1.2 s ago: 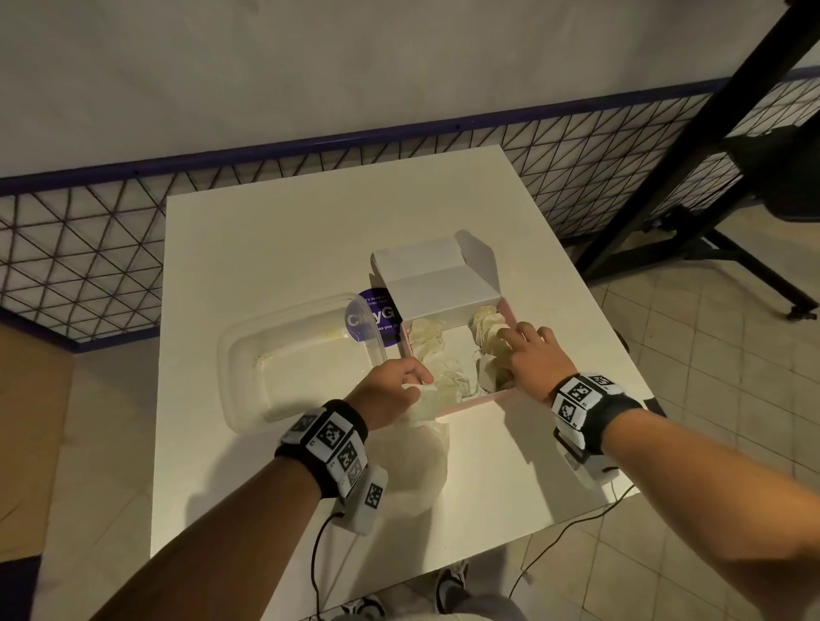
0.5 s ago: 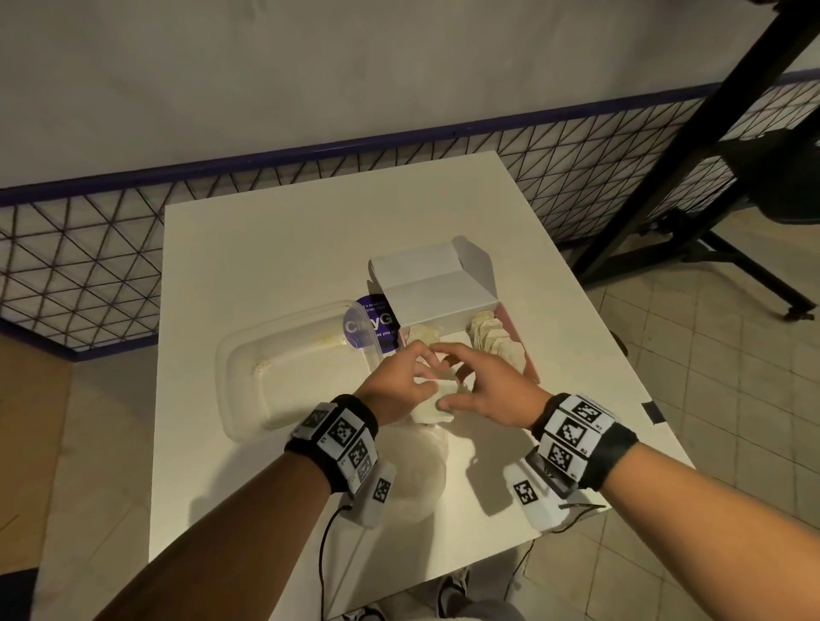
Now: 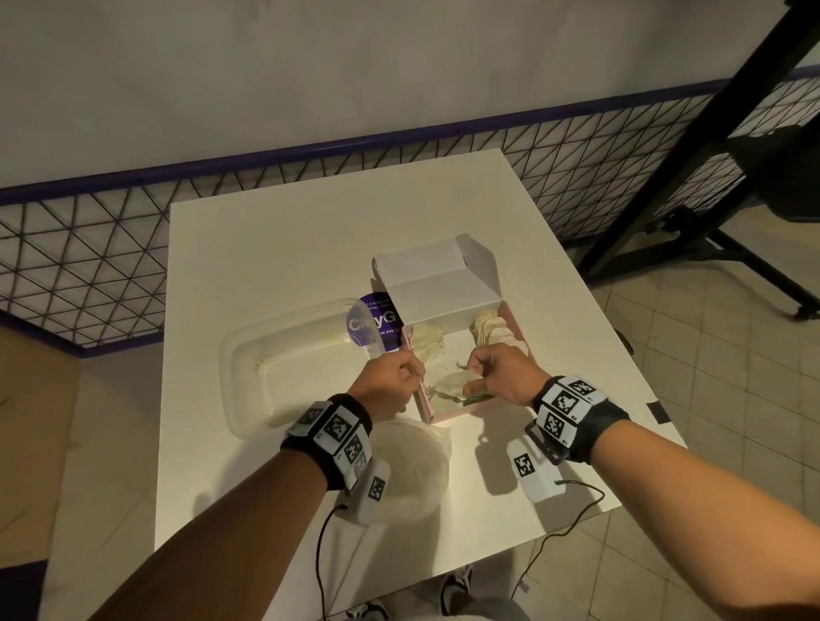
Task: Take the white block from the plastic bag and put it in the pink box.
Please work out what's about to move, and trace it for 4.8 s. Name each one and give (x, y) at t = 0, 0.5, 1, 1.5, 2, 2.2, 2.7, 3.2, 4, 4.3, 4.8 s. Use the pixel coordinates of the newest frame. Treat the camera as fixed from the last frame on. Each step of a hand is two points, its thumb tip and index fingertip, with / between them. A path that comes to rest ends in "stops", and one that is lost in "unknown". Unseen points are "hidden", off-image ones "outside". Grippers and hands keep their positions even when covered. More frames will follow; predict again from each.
left hand: (413, 374)/(422, 376) (415, 384)/(426, 380) (416, 385)/(422, 379) (425, 389)/(425, 375) stops
right hand: (464, 393)/(477, 378) (457, 406)/(474, 386) (463, 402)/(460, 387) (478, 370)/(486, 338) (494, 357)/(486, 356) (512, 363)/(505, 360) (510, 363)/(510, 355) (508, 374)/(495, 355) (483, 416)/(479, 378) (475, 402)/(471, 360) (427, 338)/(427, 382)

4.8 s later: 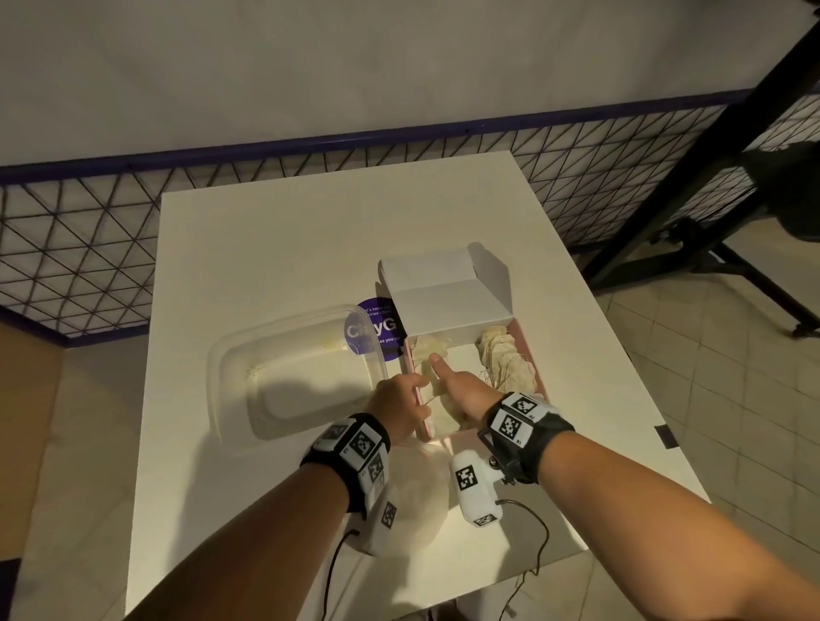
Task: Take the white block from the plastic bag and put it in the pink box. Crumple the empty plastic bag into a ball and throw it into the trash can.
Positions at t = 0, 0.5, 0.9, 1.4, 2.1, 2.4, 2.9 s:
clear plastic bag: (402, 509) (402, 509) (402, 509) (343, 546) hidden hidden outside
left hand: (425, 403)/(424, 379) (424, 402)/(424, 378) (362, 391)/(374, 381) (248, 493)/(256, 490) (330, 533)/(350, 505) (495, 533)/(510, 486) (497, 459)/(557, 447)
right hand: (431, 351)/(428, 398) (442, 327)/(436, 373) (435, 395)/(435, 379) (402, 509)/(392, 468) outside/(282, 540) outside/(436, 574) (534, 459)/(524, 467)

